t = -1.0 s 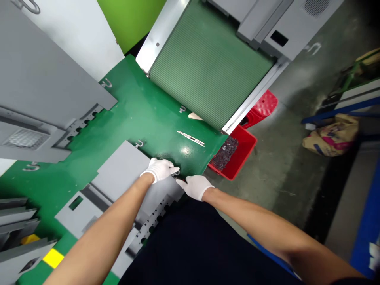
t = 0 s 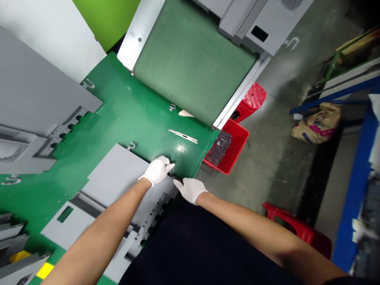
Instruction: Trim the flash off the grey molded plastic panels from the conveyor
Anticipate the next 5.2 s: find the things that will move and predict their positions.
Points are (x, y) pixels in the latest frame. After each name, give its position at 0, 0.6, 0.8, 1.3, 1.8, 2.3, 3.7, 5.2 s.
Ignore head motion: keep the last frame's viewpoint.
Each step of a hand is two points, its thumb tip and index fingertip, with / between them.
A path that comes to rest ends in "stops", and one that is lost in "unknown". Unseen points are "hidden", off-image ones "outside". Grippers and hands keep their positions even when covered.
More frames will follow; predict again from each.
left hand: (174, 164)/(168, 169) (164, 169)/(163, 170) (165, 169)/(165, 169) (165, 169)/(166, 171) (165, 169)/(167, 171) (165, 170)/(167, 168) (169, 169)/(169, 166) (169, 169)/(168, 168)

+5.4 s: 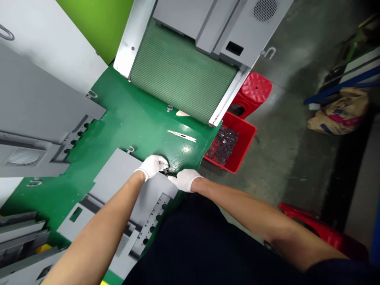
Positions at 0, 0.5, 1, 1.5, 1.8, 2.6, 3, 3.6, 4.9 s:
grey molded plastic panel: (119, 210) (117, 207) (122, 206) (119, 201) (111, 206) (107, 215) (105, 216) (104, 217) (109, 219)
red and black cutting pliers: (171, 174) (187, 177) (180, 176) (156, 166) (141, 168) (137, 168) (136, 169) (135, 168) (137, 163)
small grey plastic hook: (131, 149) (132, 147) (132, 147) (127, 148) (117, 150) (107, 156) (104, 157) (106, 156) hidden
left hand: (168, 167)/(167, 167) (199, 153)/(199, 144) (139, 146)/(134, 151) (137, 148)/(135, 155) (129, 150)/(127, 157) (126, 152)/(125, 159) (124, 153)/(125, 158) (126, 152)/(126, 158) (135, 154)/(130, 158)
right hand: (167, 179)/(179, 183) (187, 177)/(189, 192) (178, 179)/(182, 190) (148, 165)/(159, 175) (133, 169)/(147, 173) (128, 171)/(145, 172) (126, 172)/(144, 173) (124, 169)/(143, 173) (129, 166)/(146, 166)

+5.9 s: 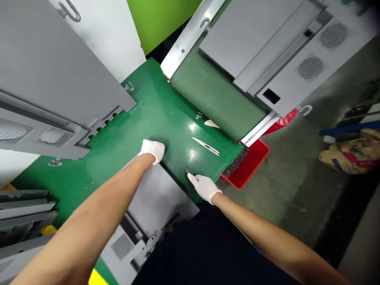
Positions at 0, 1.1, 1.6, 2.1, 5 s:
grey molded plastic panel: (140, 218) (145, 202) (133, 216) (101, 255) hidden
red and black cutting pliers: (191, 175) (203, 177) (187, 171) stops
left hand: (162, 155)/(160, 158) (166, 140)/(155, 148) unknown
right hand: (189, 175)/(194, 187) (205, 177)/(206, 188) (189, 151)/(196, 149) unknown

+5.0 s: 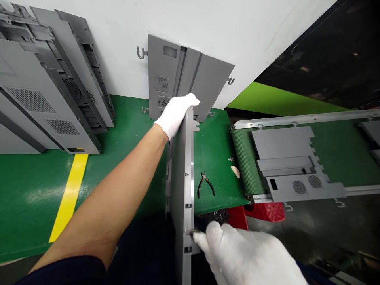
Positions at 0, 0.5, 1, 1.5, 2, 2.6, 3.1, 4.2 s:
grey molded plastic panel: hidden (184, 193) (186, 182) (185, 182) (186, 182) (186, 183) (186, 183) hidden
slim silver utility knife: hidden (210, 206) (201, 117) (197, 111) (196, 112) (196, 113) (196, 114) (223, 124)

